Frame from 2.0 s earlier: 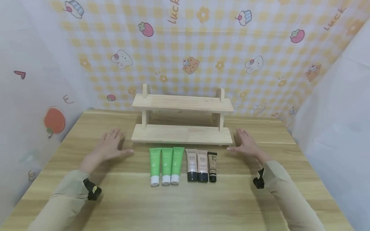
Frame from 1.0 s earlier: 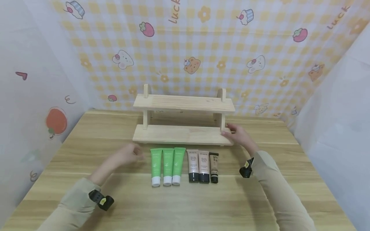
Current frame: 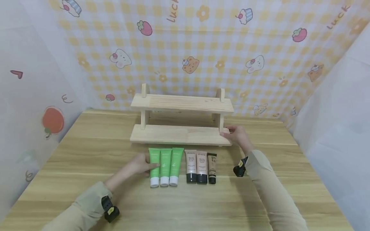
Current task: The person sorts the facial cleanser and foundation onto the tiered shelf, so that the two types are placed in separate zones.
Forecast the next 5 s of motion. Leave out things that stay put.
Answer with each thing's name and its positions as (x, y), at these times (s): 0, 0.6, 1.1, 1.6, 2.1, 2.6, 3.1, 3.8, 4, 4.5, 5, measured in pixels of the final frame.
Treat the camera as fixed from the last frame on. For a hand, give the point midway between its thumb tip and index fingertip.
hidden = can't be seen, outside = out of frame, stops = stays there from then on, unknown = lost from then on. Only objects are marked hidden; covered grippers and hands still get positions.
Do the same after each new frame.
green facial cleanser tube with white cap: (154, 167) (153, 166) (154, 162) (159, 154) (167, 142) (172, 139) (175, 137) (180, 131) (181, 129) (187, 124) (192, 116)
left hand: (153, 167) (151, 168) (151, 164) (157, 154) (163, 141) (169, 139) (172, 136) (177, 131) (179, 130) (185, 124) (190, 116)

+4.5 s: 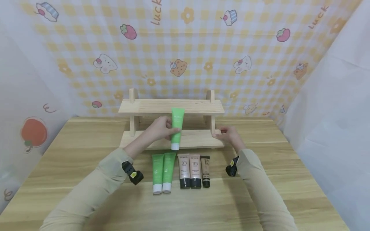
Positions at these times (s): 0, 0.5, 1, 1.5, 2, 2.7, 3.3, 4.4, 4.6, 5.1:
green facial cleanser tube with white cap: (177, 128) (182, 120) (185, 112) (186, 104) (187, 98) (191, 90) (201, 90) stops
left hand: (175, 128) (180, 120) (182, 113) (185, 106) (186, 99) (189, 90) (199, 89) (190, 101) (187, 105) (175, 113)

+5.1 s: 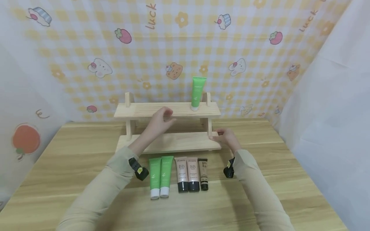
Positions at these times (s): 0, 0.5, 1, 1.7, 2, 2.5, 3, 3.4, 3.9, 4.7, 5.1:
left hand: (172, 116) (162, 122) (159, 131) (151, 145) (151, 152) (148, 164) (150, 174) (155, 176) (155, 176) (152, 175) (151, 171)

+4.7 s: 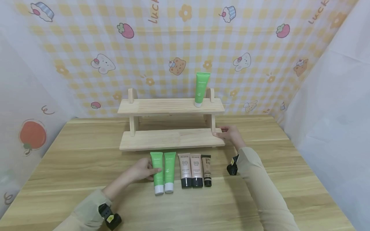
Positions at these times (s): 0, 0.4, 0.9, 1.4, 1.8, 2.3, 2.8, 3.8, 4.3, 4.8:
green facial cleanser tube with white cap: (158, 173) (157, 171) (158, 166) (159, 156) (160, 147) (161, 141) (162, 134) (161, 122) (164, 118) (164, 113)
left hand: (156, 171) (154, 168) (156, 162) (156, 153) (157, 144) (159, 138) (160, 132) (158, 120) (161, 116) (161, 111)

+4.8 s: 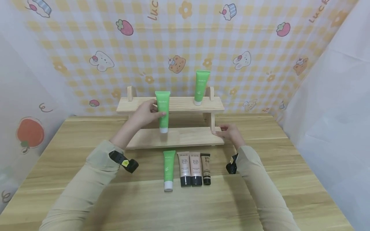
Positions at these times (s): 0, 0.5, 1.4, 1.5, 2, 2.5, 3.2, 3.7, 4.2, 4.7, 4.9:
green facial cleanser tube with white cap: (163, 111) (164, 105) (165, 92) (165, 91) (169, 88) (175, 87) stops
left hand: (160, 109) (162, 102) (162, 91) (162, 90) (167, 86) (173, 86) (170, 93) (167, 99) (165, 114) (164, 123) (164, 129)

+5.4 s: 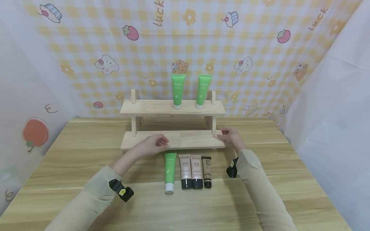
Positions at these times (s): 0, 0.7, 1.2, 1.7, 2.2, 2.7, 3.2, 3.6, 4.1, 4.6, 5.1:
green facial cleanser tube with white cap: (170, 172) (170, 172) (170, 172) (171, 172) (168, 171) (166, 165) (164, 155) (161, 150) (158, 143) (156, 137) (153, 132)
left hand: (166, 146) (163, 164) (169, 170) (172, 174) (167, 173) (164, 164) (161, 154) (158, 149) (155, 142) (152, 137) (150, 132)

